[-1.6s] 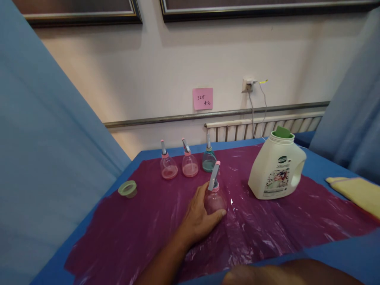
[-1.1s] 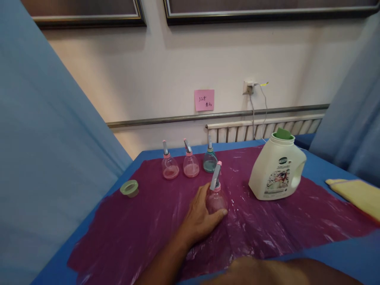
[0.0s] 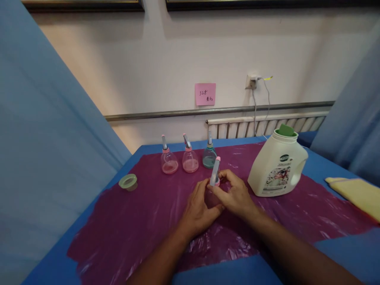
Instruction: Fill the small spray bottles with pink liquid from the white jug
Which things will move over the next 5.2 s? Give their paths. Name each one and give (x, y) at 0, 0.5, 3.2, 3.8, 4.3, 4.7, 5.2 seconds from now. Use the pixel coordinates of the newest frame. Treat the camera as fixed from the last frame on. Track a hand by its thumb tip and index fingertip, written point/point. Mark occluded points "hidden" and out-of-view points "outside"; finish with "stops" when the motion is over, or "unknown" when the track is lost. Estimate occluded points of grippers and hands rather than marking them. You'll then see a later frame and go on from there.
grey and pink spray head: (215, 173) (214, 172) (196, 194) (144, 230) (137, 224) stops
right hand: (212, 185)/(216, 182) (213, 185)/(215, 173) (198, 195)/(188, 180) (142, 231)/(139, 226) (208, 216)/(198, 209) (271, 226)/(267, 219) (270, 223)/(268, 224)

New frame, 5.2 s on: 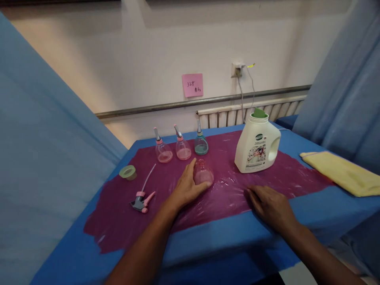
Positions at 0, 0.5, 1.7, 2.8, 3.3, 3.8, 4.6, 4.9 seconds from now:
clear pink spray bottle: (203, 174) (203, 176) (188, 195) (185, 173) (179, 172) stops
white jug with green spout: (257, 145) (257, 145) (255, 146) (245, 153) (239, 156) (236, 158) stops
left hand: (208, 183)/(195, 159) (205, 187)/(192, 166) (192, 202)/(180, 181) (191, 181)/(178, 161) (183, 182)/(175, 161) (182, 186)/(178, 163) (180, 186)/(181, 162) (176, 185)/(180, 160)
right hand: (249, 192)/(248, 194) (249, 193)/(250, 196) (267, 143)/(267, 138) (253, 136)/(253, 137) (243, 138)/(243, 138) (237, 140)/(238, 139) (234, 141)/(235, 140) (234, 141)/(234, 140)

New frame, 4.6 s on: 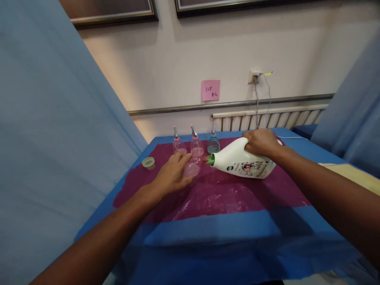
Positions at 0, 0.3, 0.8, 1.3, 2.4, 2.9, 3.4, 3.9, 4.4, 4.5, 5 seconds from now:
clear pink spray bottle: (193, 167) (193, 165) (193, 164) (194, 164) (193, 164) (193, 162) (193, 162) (194, 162) stops
left hand: (193, 177)/(195, 156) (189, 175)/(194, 155) (186, 173)/(194, 154) (186, 173)/(195, 155) (186, 171)/(195, 153) (184, 170)/(196, 152) (184, 170)/(196, 153) (183, 168)/(196, 153) (183, 167)/(196, 153) stops

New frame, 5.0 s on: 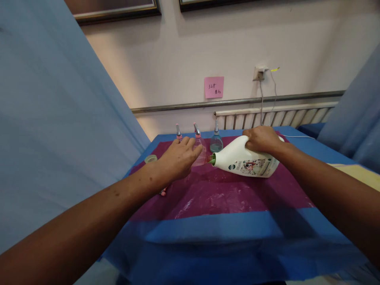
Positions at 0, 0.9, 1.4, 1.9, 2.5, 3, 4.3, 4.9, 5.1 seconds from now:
clear pink spray bottle: (198, 157) (204, 154) (207, 154) (209, 152) (208, 141) (217, 145) (220, 167) (216, 170) (215, 171)
grey and pink spray head: (162, 192) (162, 192) (162, 192) (162, 192) (162, 192) (162, 192) (156, 190) (145, 180) (171, 136)
white jug with green spout: (248, 159) (251, 158) (252, 158) (253, 158) (260, 153) (283, 145) (272, 148) stops
left hand: (186, 162)/(199, 151) (192, 152)/(207, 146) (200, 148)/(212, 146) (206, 146)/(214, 145) (197, 143)/(212, 133) (220, 155)/(213, 138) (218, 176)/(215, 157) unknown
right hand: (246, 141)/(247, 140) (248, 141)/(249, 139) (249, 140)/(250, 139) (250, 141)/(251, 139) (261, 137)/(260, 136) (287, 138)/(283, 138) (156, 185)/(155, 187) (155, 176)/(151, 174) (178, 144)/(172, 136)

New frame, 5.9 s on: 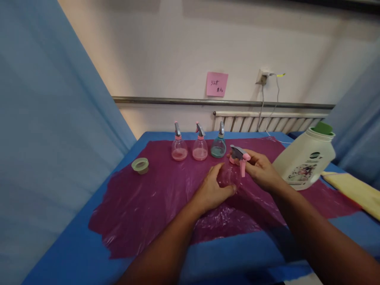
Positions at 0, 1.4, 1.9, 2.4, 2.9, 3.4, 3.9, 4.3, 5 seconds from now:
clear pink spray bottle: (228, 177) (230, 179) (229, 178) (229, 178) (231, 186) (229, 178) stops
grey and pink spray head: (238, 156) (235, 160) (233, 157) (236, 159) (242, 163) (236, 156) (231, 154) stops
left hand: (235, 188)/(225, 164) (233, 192)/(228, 163) (233, 189)/(229, 166) (233, 191)/(228, 168) (235, 197)/(234, 165) (233, 191)/(229, 163) unknown
right hand: (232, 162)/(230, 157) (229, 165)/(233, 164) (233, 164)/(235, 148) (234, 164)/(233, 149) (241, 168)/(233, 151) (229, 166)/(233, 148) (234, 161)/(237, 142) (231, 164)/(236, 145) (228, 169)/(229, 162)

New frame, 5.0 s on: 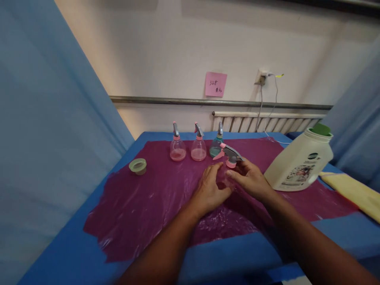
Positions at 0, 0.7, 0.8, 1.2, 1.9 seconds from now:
clear pink spray bottle: (227, 179) (240, 151) (240, 151) (238, 146) (238, 146)
grey and pink spray head: (230, 154) (244, 130) stops
teal spray bottle: (216, 146) (216, 146) (216, 146) (216, 146) (221, 162)
left hand: (231, 187)/(223, 165) (224, 183)/(222, 167) (224, 183)/(223, 168) (223, 182)/(222, 166) (225, 179)/(213, 158)
right hand: (226, 170)/(228, 162) (239, 139)/(244, 138) (239, 140)/(244, 138) (228, 141)/(234, 131) (220, 150)/(224, 146)

